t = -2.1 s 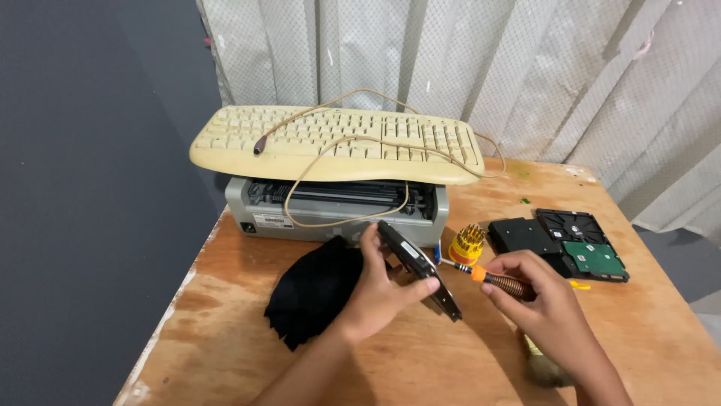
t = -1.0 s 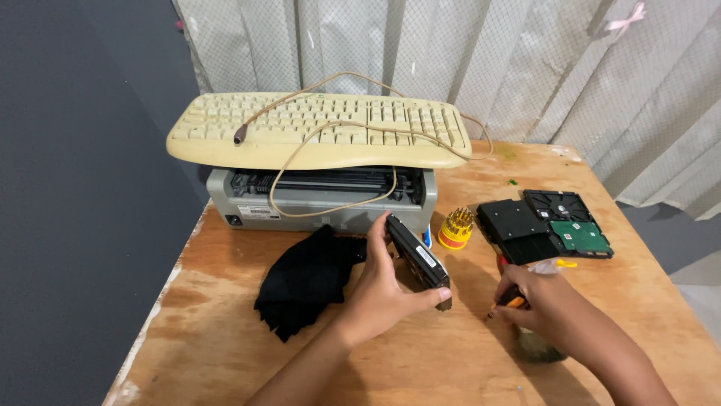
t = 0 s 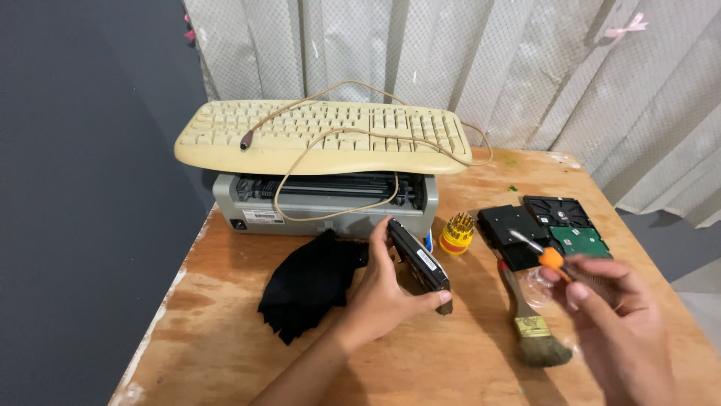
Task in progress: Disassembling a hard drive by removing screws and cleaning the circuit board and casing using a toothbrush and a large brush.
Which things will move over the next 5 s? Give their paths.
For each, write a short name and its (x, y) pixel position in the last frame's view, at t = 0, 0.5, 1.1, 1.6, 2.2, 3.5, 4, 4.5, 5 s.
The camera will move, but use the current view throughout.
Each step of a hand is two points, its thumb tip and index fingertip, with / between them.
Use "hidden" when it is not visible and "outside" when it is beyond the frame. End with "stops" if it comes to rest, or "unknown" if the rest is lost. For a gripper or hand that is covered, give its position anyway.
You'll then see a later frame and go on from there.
silver and black hard drive with white label: (419, 263) (418, 261) (416, 263) (415, 265) (432, 278) (441, 283) (448, 285) (447, 277) (429, 267)
orange and black screwdriver: (560, 266) (500, 317) (476, 328) (471, 327) (483, 330) (500, 342) (493, 316) (505, 298) (507, 291)
left hand: (447, 299)/(390, 219) (445, 298)/(391, 220) (443, 303)/(387, 226) (443, 306)/(382, 229) (457, 321)/(403, 231) (460, 327)/(413, 234) (468, 327)/(418, 235) (466, 316)/(414, 226) (453, 307)/(394, 220)
right hand: (576, 291)/(583, 272) (493, 326)/(510, 321) (470, 340)/(473, 309) (463, 334)/(468, 310) (464, 326)/(454, 282) (484, 352)/(492, 320) (509, 339)/(516, 329) (500, 316)/(507, 307) (503, 312)/(498, 280)

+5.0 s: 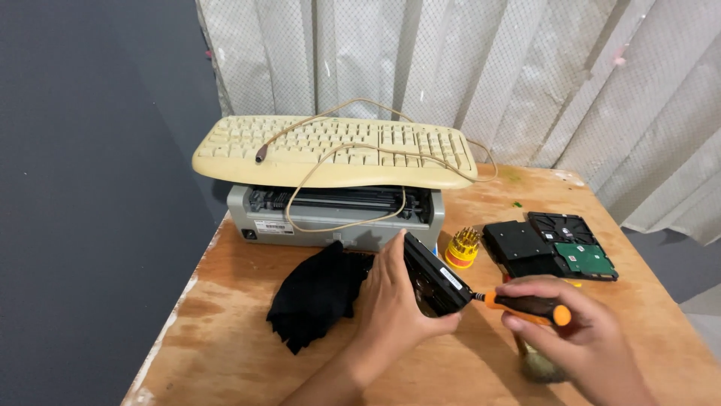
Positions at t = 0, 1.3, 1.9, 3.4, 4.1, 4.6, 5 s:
silver and black hard drive with white label: (436, 279) (427, 276) (428, 275) (400, 261) (451, 303) (438, 325) (446, 328)
orange and black screwdriver: (513, 303) (484, 278) (524, 255) (520, 311) (527, 293) (508, 293) (492, 311)
tiny metal screw: hidden hidden hidden (488, 286) (497, 279) (482, 285) (460, 298)
left hand: (460, 319)/(402, 232) (454, 316)/(397, 230) (455, 316)/(394, 231) (434, 292)/(368, 222) (457, 337)/(420, 246) (408, 371)/(387, 295) (464, 310)/(466, 295)
right hand: (509, 324)/(504, 292) (466, 298)/(462, 282) (507, 267)/(493, 266) (503, 292)/(502, 288) (512, 285)/(506, 278) (495, 290)/(490, 282) (467, 311)/(459, 304)

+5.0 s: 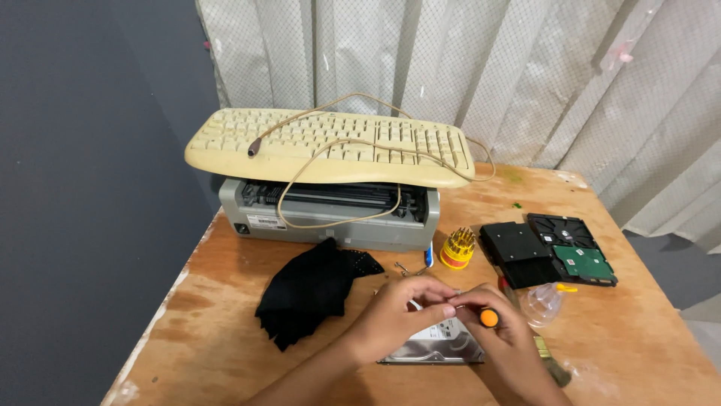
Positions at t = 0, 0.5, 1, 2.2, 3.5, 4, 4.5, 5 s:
silver and black hard drive with white label: (436, 339) (436, 339) (436, 339) (436, 339) (421, 323) (421, 323) (426, 324) (428, 327)
orange and black screwdriver: (483, 314) (487, 303) (479, 304) (483, 286) (446, 280) stops
blue and white toothbrush: (429, 256) (429, 256) (429, 256) (429, 256) (429, 256) (450, 215) (508, 234) (471, 315)
tiny metal screw: (453, 299) (435, 302) hidden (386, 275) (386, 275) (386, 275) (386, 275) hidden
left hand: (454, 312)/(458, 296) (432, 303)/(437, 300) (438, 310)/(434, 295) (387, 257)/(386, 234) (396, 378)/(397, 286) (399, 380)/(397, 287) stops
right hand: (458, 312)/(451, 304) (470, 310)/(472, 300) (465, 317)/(467, 305) (480, 302)/(493, 289) (447, 220)/(456, 192) (446, 190)/(455, 206) (527, 257)/(537, 263) (496, 341)/(484, 319)

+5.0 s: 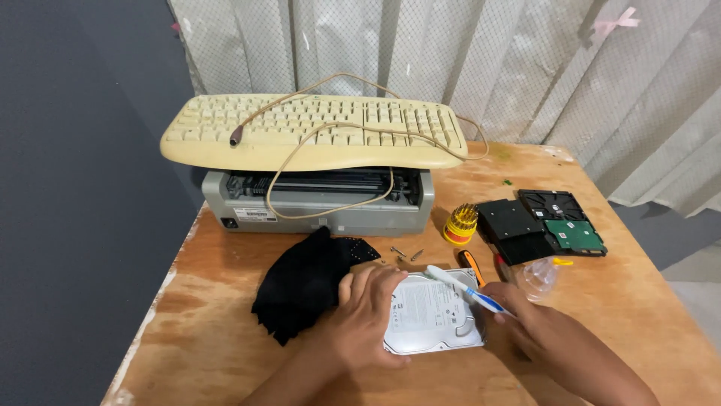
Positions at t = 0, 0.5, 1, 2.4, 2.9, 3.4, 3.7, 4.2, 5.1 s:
silver and black hard drive with white label: (434, 312) (430, 307) (434, 308) (438, 307) (432, 295) (431, 293) (431, 291) (428, 292) (418, 289)
blue and white toothbrush: (475, 297) (474, 293) (496, 278) (481, 302) (443, 299) (441, 292) (434, 293) (426, 300) (425, 310)
left hand: (407, 364)/(402, 275) (407, 362)/(399, 275) (408, 359)/(403, 282) (415, 354)/(406, 296) (421, 328)/(389, 287) (419, 338)/(387, 282) (419, 336)/(384, 274) (414, 335)/(378, 267) (404, 338)/(354, 250)
right hand: (498, 319)/(485, 299) (502, 332)/(493, 298) (520, 308)/(509, 280) (502, 334)/(493, 310) (462, 333)/(455, 304) (466, 324)/(458, 295) (466, 324)/(455, 293) (460, 316)/(445, 298) (464, 312)/(440, 305)

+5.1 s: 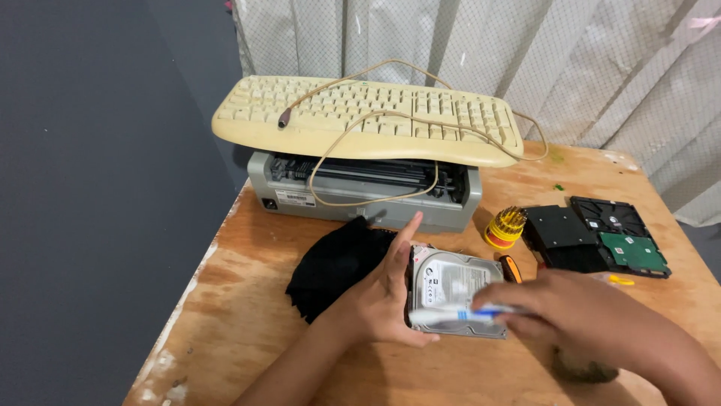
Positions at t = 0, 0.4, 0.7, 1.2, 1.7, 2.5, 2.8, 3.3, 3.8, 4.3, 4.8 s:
blue and white toothbrush: (466, 315) (461, 314) (490, 272) (473, 307) (476, 344) (478, 346) (510, 356) (500, 364) (524, 355) (518, 356) (532, 338)
left hand: (439, 340)/(401, 246) (436, 335)/(402, 240) (434, 336)/(401, 227) (437, 340)/(402, 226) (437, 345)/(402, 227) (436, 352)/(409, 230) (439, 343)/(400, 223) (441, 341)/(399, 223) (441, 342)/(408, 225) stops
right hand: (505, 321)/(480, 311) (499, 324)/(475, 315) (497, 314)/(487, 279) (471, 328)/(468, 297) (502, 374)/(486, 346) (504, 371)/(486, 345) (535, 381)/(521, 351) (517, 389)/(511, 362) (545, 389)/(534, 365) (531, 385)/(531, 363) (549, 376)/(549, 349)

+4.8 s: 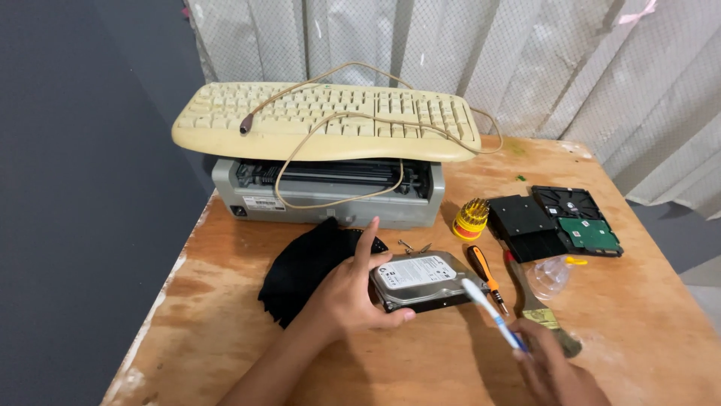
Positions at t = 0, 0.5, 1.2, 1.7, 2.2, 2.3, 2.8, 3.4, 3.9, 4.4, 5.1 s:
silver and black hard drive with white label: (424, 281) (423, 280) (428, 284) (425, 285) (423, 291) (424, 291) (421, 293) (421, 294) (421, 294) (415, 295) (416, 294)
blue and white toothbrush: (499, 320) (507, 311) (525, 326) (521, 330) (513, 332) (551, 316) (492, 320) (465, 280) (436, 330) (444, 315) (398, 311)
left hand: (409, 317)/(373, 218) (407, 314)/(370, 218) (415, 328)/(387, 225) (411, 327)/(386, 226) (404, 339)/(394, 235) (401, 340)/(399, 238) (398, 348)/(401, 249) (398, 347)/(401, 255) (398, 349)/(398, 255) (374, 335)/(376, 241) (374, 333)/(370, 238)
right hand: (516, 355)/(516, 329) (524, 350)/(522, 321) (542, 358)/(542, 332) (542, 363)/(541, 332) (535, 369)/(530, 340) (570, 350)/(568, 329) (511, 347)/(505, 330) (472, 321)/(479, 288) (457, 367)/(444, 333) (448, 345)/(449, 304) (414, 346)/(410, 319)

